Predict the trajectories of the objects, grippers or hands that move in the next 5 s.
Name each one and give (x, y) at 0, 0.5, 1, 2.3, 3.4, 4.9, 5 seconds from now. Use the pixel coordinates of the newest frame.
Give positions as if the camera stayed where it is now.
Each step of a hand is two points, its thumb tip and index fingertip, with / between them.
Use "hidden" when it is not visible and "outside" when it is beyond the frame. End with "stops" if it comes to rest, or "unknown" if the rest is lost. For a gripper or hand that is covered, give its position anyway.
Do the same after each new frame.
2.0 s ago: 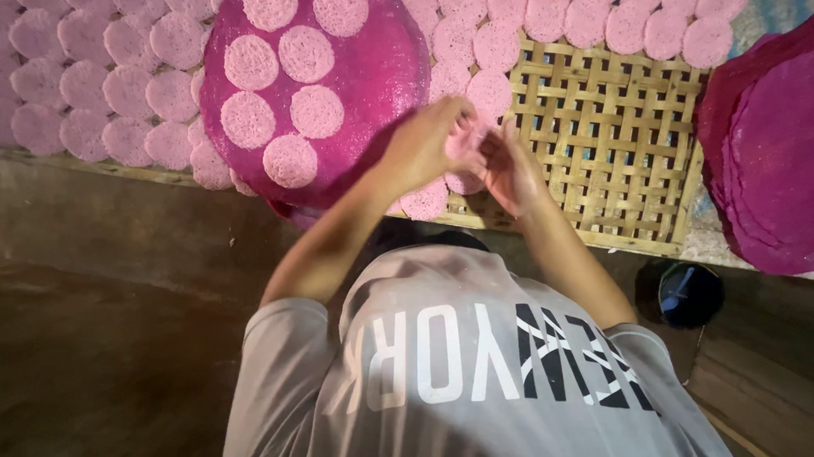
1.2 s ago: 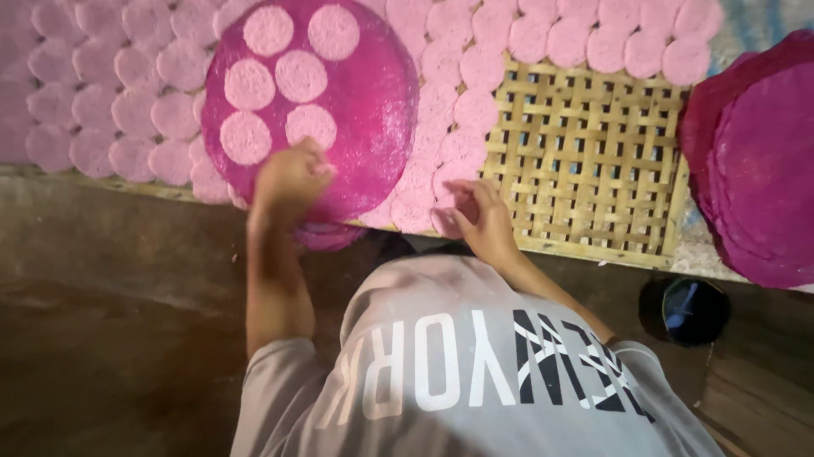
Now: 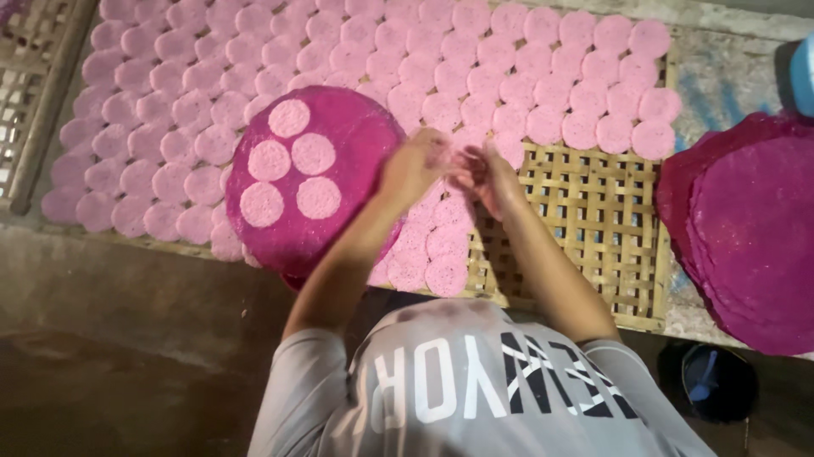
magenta round mesh sheet: (318, 182) (318, 182) (318, 182) (318, 182) (500, 218) (502, 245) (480, 231)
pink cracker disc: (453, 159) (509, 154) (506, 161) stops
pink cracker disc: (289, 118) (265, 108) (359, 106) (541, 167) stops
pink cracker disc: (313, 154) (313, 154) (313, 154) (497, 173) (576, 166) stops
pink cracker disc: (268, 160) (268, 160) (268, 160) (268, 160) (506, 169) (607, 178) (607, 178)
pink cracker disc: (261, 204) (261, 204) (261, 204) (261, 204) (444, 178) (477, 203) (481, 194)
pink cracker disc: (318, 197) (318, 197) (318, 197) (318, 197) (464, 221) (470, 245) (458, 237)
left hand: (439, 159)/(435, 141) (263, 116)/(235, 107) (369, 109)/(369, 87) (445, 197)/(439, 164) (515, 259)/(519, 230) (443, 203)/(437, 186) (419, 200)/(406, 182)
right hand: (487, 147)/(474, 150) (518, 150)/(526, 136) (481, 143)/(467, 144) (507, 172)/(503, 162) (549, 198)/(550, 187) (479, 203)/(481, 185) (487, 196)/(489, 179)

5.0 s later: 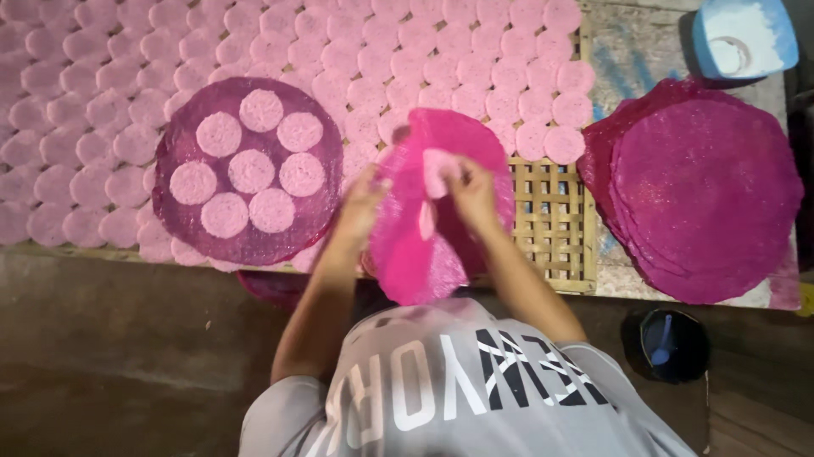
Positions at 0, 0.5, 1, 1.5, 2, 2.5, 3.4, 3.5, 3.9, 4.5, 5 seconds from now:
magenta round mesh sheet: (439, 206) (276, 173) (276, 173) (276, 173) (291, 177) (300, 178) (634, 203) stops
pink cracker disc: (440, 173) (448, 164) (418, 165) (427, 166) stops
pink cracker disc: (426, 221) (278, 180) (279, 188) (399, 213) (437, 196) stops
pink cracker disc: (301, 174) (301, 174) (301, 174) (301, 174) (301, 174) (301, 174) (301, 174) (297, 174) (366, 224) (319, 252) (298, 240)
pink cracker disc: (271, 209) (271, 209) (271, 209) (271, 209) (271, 209) (271, 209) (271, 209) (271, 209) (271, 209) (221, 225) (349, 256)
left hand: (380, 185)/(367, 170) (248, 187)/(223, 167) (281, 188)/(260, 169) (392, 234)/(373, 209) (360, 223)/(353, 198) (375, 215)/(367, 203) (291, 178)/(279, 168) (287, 176)/(277, 166) (345, 236)/(333, 211) (189, 226)/(176, 215) (239, 202)/(232, 189)
right hand: (447, 175)/(448, 159) (455, 162)/(456, 144) (434, 163)/(435, 144) (412, 204)/(406, 195) (442, 197)/(441, 177) (406, 211)/(402, 201) unknown

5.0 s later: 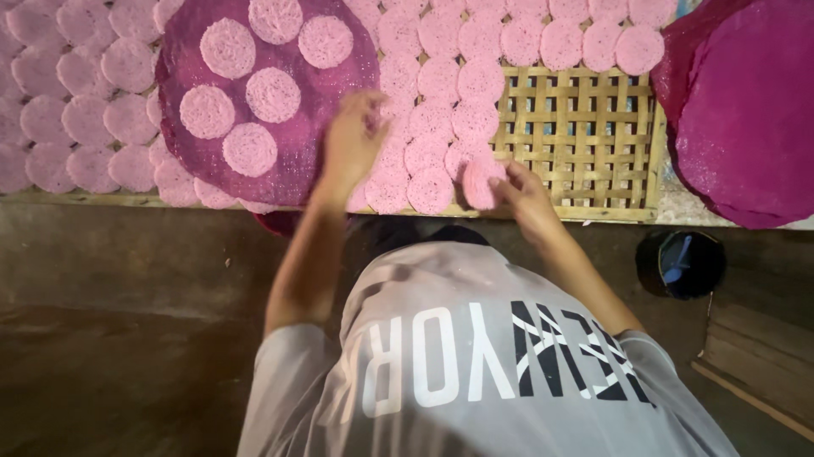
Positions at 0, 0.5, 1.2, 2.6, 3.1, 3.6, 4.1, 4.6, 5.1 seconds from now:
pink cracker disc: (483, 182) (478, 197) (500, 180) stops
pink cracker disc: (326, 42) (342, 41) (503, 100) (551, 63) stops
pink cracker disc: (275, 18) (275, 18) (275, 18) (514, 128) (538, 107) stops
pink cracker disc: (272, 95) (272, 95) (272, 95) (276, 110) (458, 149) (510, 154) (533, 155) stops
pink cracker disc: (206, 112) (206, 112) (206, 112) (206, 112) (206, 112) (213, 107) (230, 103) (482, 148) (558, 185)
pink cracker disc: (249, 149) (249, 149) (249, 149) (249, 149) (249, 149) (249, 149) (249, 149) (249, 149) (285, 139)
left hand: (395, 124)/(388, 110) (323, 53)/(296, 28) (431, 103)/(424, 70) (262, 106)/(259, 88) (421, 167)/(419, 145) (228, 135)/(198, 111) (232, 122)/(200, 96) (429, 186)/(430, 145) (282, 146)/(258, 132)
right hand: (488, 181)/(481, 170) (489, 188)/(498, 166) (520, 96)/(518, 79) (513, 135)/(522, 121) (483, 148)/(468, 146) (514, 159)/(523, 142) (507, 159)/(515, 137) (489, 160)/(478, 153) (546, 191)/(560, 174)

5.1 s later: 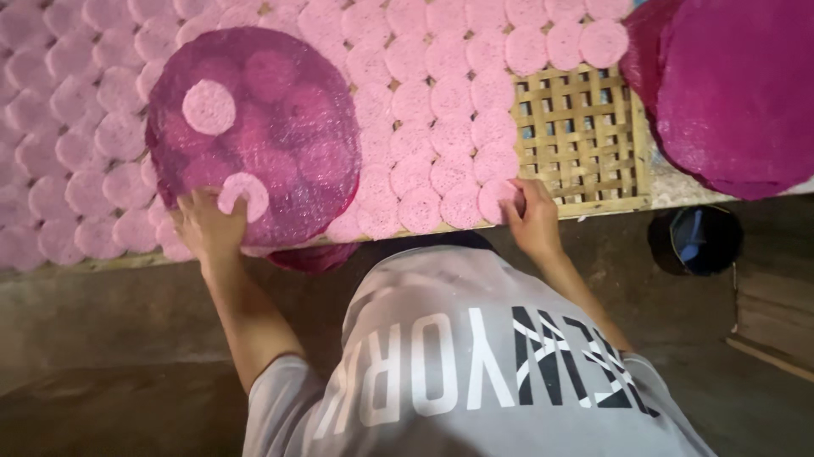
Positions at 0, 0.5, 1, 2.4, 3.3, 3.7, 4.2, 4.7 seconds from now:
purple round mesh sheet: (253, 137) (253, 137) (253, 137) (486, 66) (745, 50) stops
pink cracker disc: (500, 201) (504, 184) (510, 158) stops
pink cracker disc: (243, 197) (452, 161) (532, 89) hidden (516, 74) stops
pink cracker disc: (209, 107) (209, 107) (213, 124) hidden (510, 111) stops
pink cracker disc: hidden hidden hidden (334, 109) (320, 89) (499, 160) (501, 151) (500, 141)
pink cracker disc: hidden hidden hidden (389, 115) (389, 115) (389, 115) (311, 137) (520, 164)
left hand: (241, 204)/(215, 195) (401, 190)/(386, 154) (211, 134)/(185, 133) (467, 159)/(474, 131) (346, 108)/(332, 92) (329, 148)/(297, 122) (300, 161)/(286, 130) (283, 87)/(249, 65)
right hand: (503, 200)/(513, 181) (469, 156)/(457, 152) (518, 107)/(530, 83) (518, 142)/(521, 121) (540, 130)/(535, 118) (499, 158)/(494, 145) (495, 157)/(511, 128) (518, 171)/(516, 158)

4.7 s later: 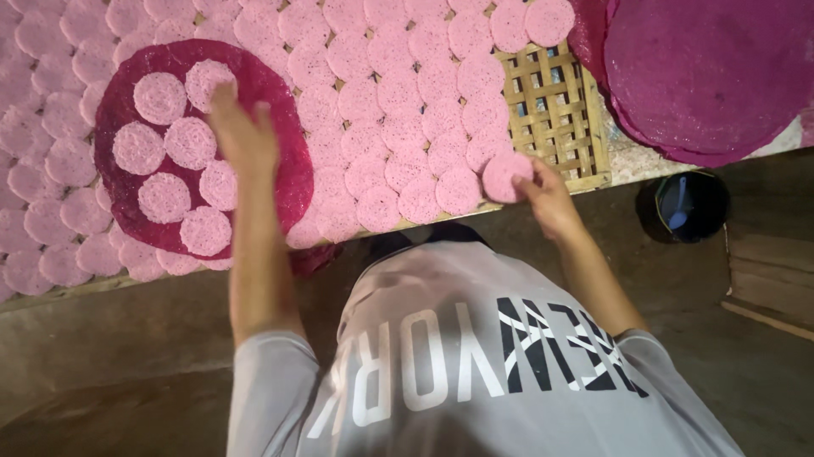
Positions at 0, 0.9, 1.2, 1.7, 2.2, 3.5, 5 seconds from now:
pink cracker disc: (506, 176) (521, 234) (521, 234) (521, 234) (521, 234) hidden hidden
pink cracker disc: (210, 85) (243, 118) (428, 169) (555, 130) (550, 125) stops
pink cracker disc: (159, 98) (159, 98) (159, 98) (226, 126) (341, 128) (622, 123) (622, 123)
pink cracker disc: (221, 184) (221, 184) (221, 184) (221, 184) (221, 184) (324, 187) (520, 200)
pink cracker disc: (189, 142) (189, 142) (189, 142) (189, 142) (189, 142) (189, 142) (465, 229)
left hand: (266, 105)/(229, 85) (238, 125)/(216, 120) (417, 186)/(407, 160) (225, 130)/(188, 119) (324, 125)/(324, 125) (325, 184)/(301, 171) (387, 258)/(379, 225)
right hand: (507, 180)/(505, 166) (489, 167)/(489, 147) (449, 147)/(430, 143) (555, 136)/(568, 113) (491, 151)/(487, 141) (556, 152)/(555, 137) (487, 228)/(479, 212)

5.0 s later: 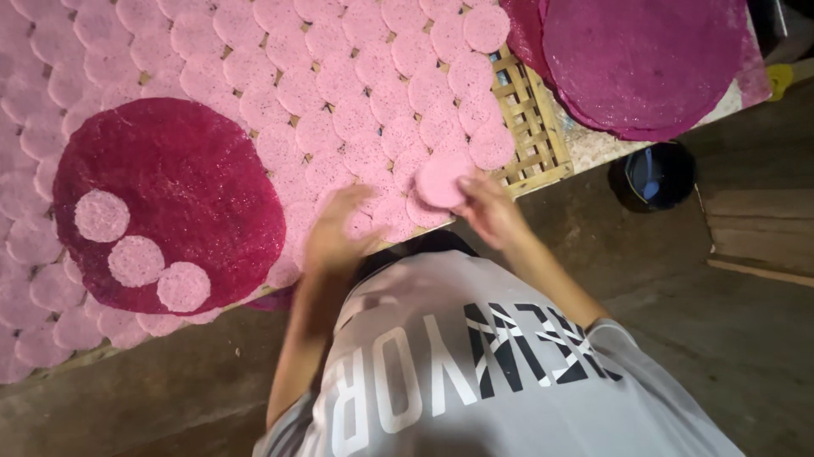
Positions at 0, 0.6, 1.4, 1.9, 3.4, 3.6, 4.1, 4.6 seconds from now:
pink cracker disc: (444, 180) (523, 166) stops
pink cracker disc: (183, 287) (199, 260) (504, 69) (505, 62) (530, 55) stops
pink cracker disc: (102, 216) (102, 216) (102, 216) (112, 204) (533, 79) (529, 74) (556, 98) (556, 98)
pink cracker disc: (136, 260) (136, 260) (136, 260) (136, 260) (153, 231) (161, 235) (194, 236) (552, 153)
left hand: (373, 229)/(358, 198) (203, 256)/(183, 254) (134, 220)/(93, 228) (114, 225)/(97, 237) (178, 237)/(135, 227) (174, 244)/(149, 233) (200, 232)/(186, 236) (369, 184)/(328, 149)
right hand: (465, 182)/(454, 169) (512, 169)/(535, 137) (513, 53)/(518, 41) (521, 53)/(521, 54) (528, 91)/(543, 62) (531, 82)/(547, 50) (446, 157)/(441, 150) (547, 150)/(554, 129)

